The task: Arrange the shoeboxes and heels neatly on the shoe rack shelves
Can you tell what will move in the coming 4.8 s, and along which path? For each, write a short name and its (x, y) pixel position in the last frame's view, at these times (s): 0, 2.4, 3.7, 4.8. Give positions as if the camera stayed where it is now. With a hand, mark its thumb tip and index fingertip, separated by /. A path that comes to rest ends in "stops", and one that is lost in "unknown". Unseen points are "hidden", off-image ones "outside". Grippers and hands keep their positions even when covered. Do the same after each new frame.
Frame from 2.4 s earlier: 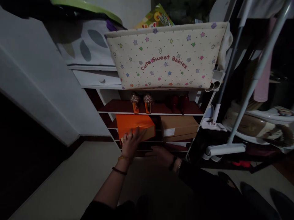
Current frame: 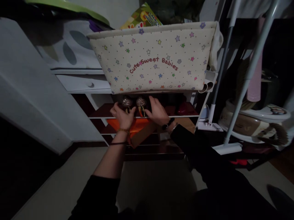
glittery high-heeled shoe: (126, 104) (111, 109) stops
glittery high-heeled shoe: (141, 104) (137, 110) stops
left hand: (135, 110)/(120, 102) (123, 135)/(118, 131) (130, 147)/(141, 166) (148, 145)/(146, 162)
right hand: (147, 110)/(148, 98) (150, 159)/(144, 149) (200, 140)/(187, 166) (198, 134)/(188, 164)

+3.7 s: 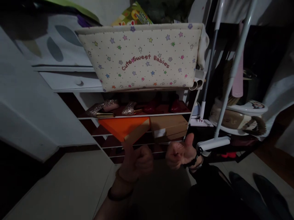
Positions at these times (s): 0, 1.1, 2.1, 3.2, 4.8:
orange shoebox: (126, 128) (126, 128) (126, 128) (119, 132) (117, 132)
brown UGG shoebox: (169, 127) (169, 127) (168, 127) (168, 131) (171, 145)
left hand: (123, 142)/(136, 162) (142, 140)/(140, 158) (151, 137)/(155, 139) (112, 146)/(115, 146) unknown
right hand: (191, 132)/(180, 158) (190, 127)/(181, 156) (165, 143)/(164, 125) (167, 153)/(160, 144) (192, 160)/(186, 156)

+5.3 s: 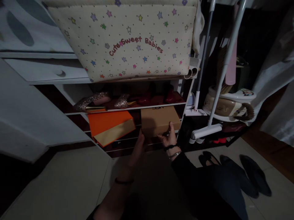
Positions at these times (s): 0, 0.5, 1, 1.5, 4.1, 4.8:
orange shoebox: (111, 126) (111, 126) (111, 126) (111, 126) (119, 139) (113, 125)
left hand: (144, 133)/(143, 127) (142, 130)/(141, 125) (111, 142)/(114, 141) (109, 139)/(111, 137) (101, 134)/(108, 134) (99, 127)/(98, 132)
right hand: (172, 122)/(165, 122) (168, 115)/(163, 116) (148, 127)/(155, 128) (131, 140)/(135, 129) (135, 152)/(141, 147) (125, 123)/(126, 125)

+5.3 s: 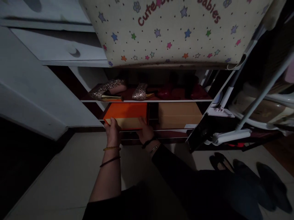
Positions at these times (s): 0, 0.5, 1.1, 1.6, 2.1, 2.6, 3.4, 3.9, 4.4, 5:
glittery high-heeled shoe: (108, 89) (108, 89) (108, 89) (108, 89) (108, 89) (108, 89) (105, 90) (105, 87) (105, 84) (121, 80)
glittery high-heeled shoe: (141, 92) (141, 92) (141, 92) (141, 92) (141, 92) (141, 92) (141, 92) (138, 92) (137, 92) (147, 82)
dark red high-heeled shoe: (165, 90) (165, 90) (164, 92) (174, 84) (179, 82) (179, 82) (181, 87) stops
dark red high-heeled shoe: (198, 91) (198, 91) (191, 93) (199, 84) (194, 83) (193, 83) (195, 87) stops
right hand: (138, 116)/(135, 117) (174, 128)/(173, 114) (194, 100)/(188, 88) (196, 87)/(198, 75) (190, 84)/(194, 80) (189, 86)/(195, 81) (147, 103)/(143, 91) (138, 103)/(137, 83) (139, 96)/(134, 89) (143, 82)/(147, 80)

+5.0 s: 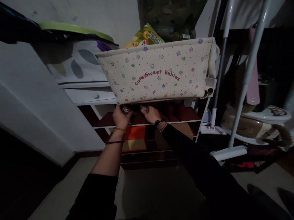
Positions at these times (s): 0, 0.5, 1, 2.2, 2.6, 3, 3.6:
left hand: (132, 113)/(123, 104) (136, 114)/(129, 107) (136, 117)/(127, 110) (134, 125)/(121, 113) (153, 140)/(139, 123) (160, 183)/(150, 138) (161, 189)/(151, 145)
right hand: (142, 110)/(145, 108) (143, 111)/(148, 108) (143, 119)/(148, 108) (143, 123)/(152, 111) (167, 136)/(168, 121) (195, 170)/(189, 123) (194, 174)/(183, 128)

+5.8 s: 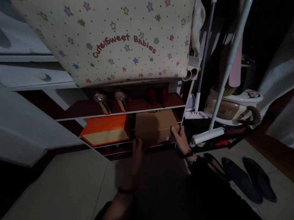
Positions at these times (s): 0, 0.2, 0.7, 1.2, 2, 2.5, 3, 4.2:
orange shoebox: (106, 130) (106, 130) (106, 130) (106, 130) (100, 131) (97, 132) hidden (91, 134)
brown UGG shoebox: (156, 126) (161, 128) (162, 129) (162, 129) (163, 124) (162, 125) (160, 130) (161, 150)
left hand: (143, 138)/(141, 137) (144, 147)/(144, 143) (145, 147)/(146, 142) (143, 145)/(142, 144) (100, 132)/(107, 132) (99, 131)/(101, 131) unknown
right hand: (173, 127)/(175, 126) (174, 132)/(184, 121) (167, 146)/(165, 129) (174, 143)/(168, 136) (169, 138)/(165, 124) (163, 141)/(158, 128) (164, 151)/(156, 146) (200, 199)/(216, 149)

